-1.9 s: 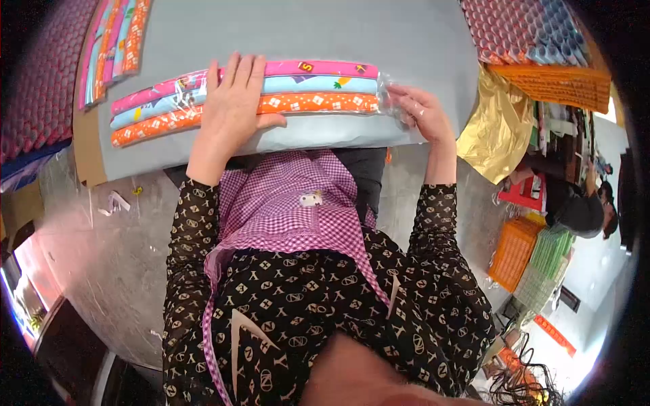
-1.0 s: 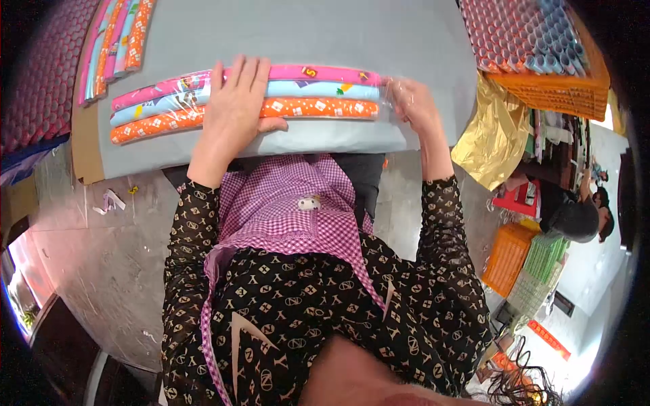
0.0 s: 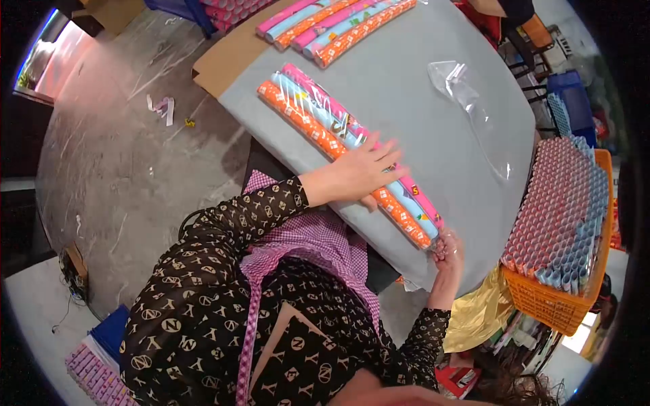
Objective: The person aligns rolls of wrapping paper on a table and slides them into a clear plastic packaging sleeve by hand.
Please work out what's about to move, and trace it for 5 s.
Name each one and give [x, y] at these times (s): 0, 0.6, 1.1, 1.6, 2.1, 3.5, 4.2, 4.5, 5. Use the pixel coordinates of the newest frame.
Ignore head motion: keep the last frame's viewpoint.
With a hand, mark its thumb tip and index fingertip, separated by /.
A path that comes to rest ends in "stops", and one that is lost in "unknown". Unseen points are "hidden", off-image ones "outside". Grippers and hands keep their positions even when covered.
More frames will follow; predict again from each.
three wrapping paper rolls in clear sleeve: [355, 149] [352, 148] [354, 147] [356, 147] [357, 147] [363, 163] [355, 146] [355, 147] [357, 152]
right hand: [443, 226]/[441, 234] [444, 223]/[441, 229] [444, 222]/[442, 230] [442, 229]/[442, 232] [442, 228]/[444, 232] [434, 236]/[432, 242] [437, 232]/[438, 239] [436, 230]/[438, 238] [432, 238]/[432, 242]

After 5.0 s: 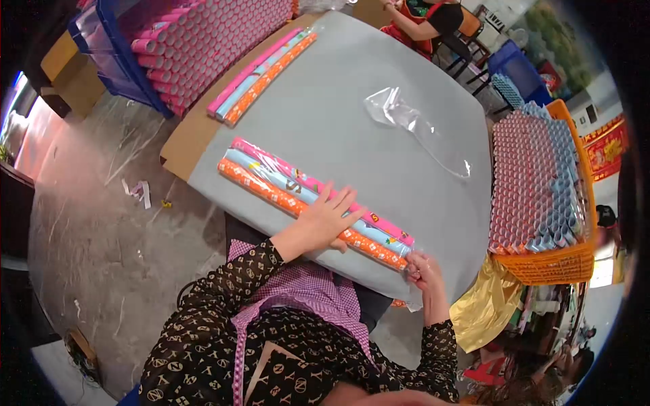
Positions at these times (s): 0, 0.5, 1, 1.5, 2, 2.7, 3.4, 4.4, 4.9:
three wrapping paper rolls in clear sleeve: [317, 202] [315, 201] [314, 199] [315, 199] [315, 197] [325, 207] [315, 198] [327, 209] [333, 214]
right hand: [409, 256]/[410, 260] [410, 252]/[414, 257] [409, 249]/[415, 256] [408, 249]/[414, 254] [412, 258]/[412, 264] [403, 266]/[403, 274] stops

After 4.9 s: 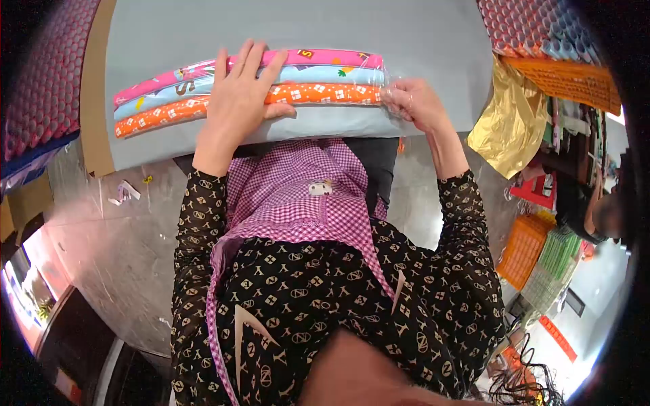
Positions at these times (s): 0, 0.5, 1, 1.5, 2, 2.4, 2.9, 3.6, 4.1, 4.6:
three wrapping paper rolls in clear sleeve: [250, 82] [253, 78] [239, 83] [233, 79] [231, 84] [244, 80] [244, 80] [238, 79] stops
left hand: [290, 109]/[285, 49] [292, 109]/[285, 50] [289, 109]/[281, 52] [288, 112]/[280, 54] [284, 113]/[274, 53] [293, 109]/[279, 47] [298, 113]/[282, 47] [280, 241]/[274, 1] unknown
right hand: [381, 92]/[388, 103] [384, 85]/[386, 95] [386, 77]/[382, 80] [381, 73]/[389, 85] [375, 77]/[376, 85] [391, 73]/[385, 84] [445, 80]/[436, 76] [450, 76]/[443, 70] unknown

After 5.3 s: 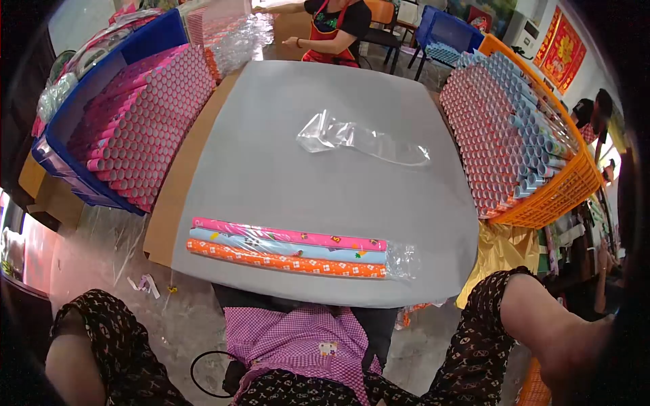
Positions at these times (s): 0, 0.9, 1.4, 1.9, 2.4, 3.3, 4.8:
left hand: [245, 352]/[198, 250] [248, 402]/outside outside outside unknown

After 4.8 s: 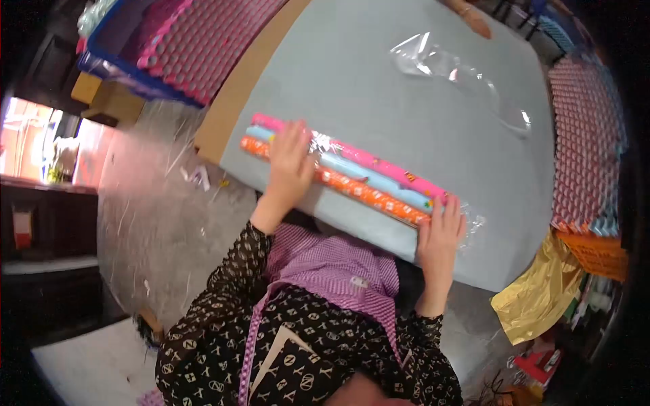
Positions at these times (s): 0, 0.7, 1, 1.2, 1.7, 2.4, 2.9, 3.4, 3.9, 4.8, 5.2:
three wrapping paper rolls in clear sleeve: [343, 168] [344, 166] [344, 169] [349, 168] [360, 170] [364, 170] [358, 166] stops
left hand: [313, 154]/[307, 132] [244, 137]/[245, 132] [242, 135]/[241, 129] [248, 122]/[244, 111] [267, 123]/[265, 106] [290, 135]/[284, 112] [331, 155]/[328, 132] [331, 157]/[329, 132] [332, 159]/[329, 130] [375, 184]/[378, 152] [375, 182]/[377, 151]
right hand: [425, 221]/[440, 197] [425, 219]/[440, 196] [427, 219]/[441, 195] [428, 216]/[443, 192] [496, 231]/[507, 221] [474, 226]/[477, 221] [458, 222]/[465, 213] [457, 221]/[463, 215] [458, 218]/[462, 214] [463, 216]/[460, 211] [464, 214]/[460, 207]

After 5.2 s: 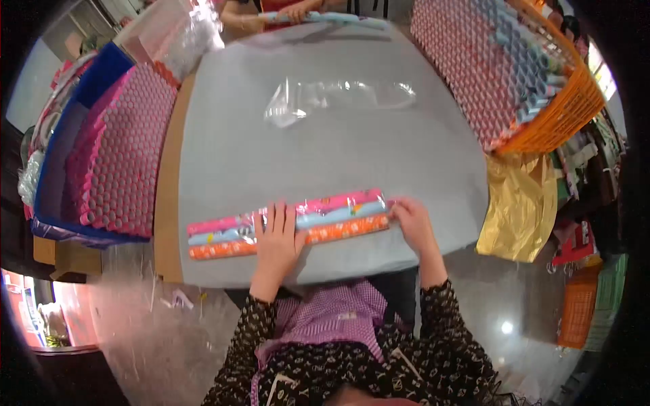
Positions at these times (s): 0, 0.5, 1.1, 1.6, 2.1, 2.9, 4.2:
three wrapping paper rolls in clear sleeve: [288, 224] [293, 222] [276, 227] [274, 225] [275, 224] [273, 224] [283, 229]
right hand: [394, 206]/[388, 203] [382, 209]/[386, 212] [382, 208]/[391, 217] [383, 203]/[391, 209] [384, 199]/[393, 204] [390, 222]/[395, 223] [385, 211]/[388, 211]

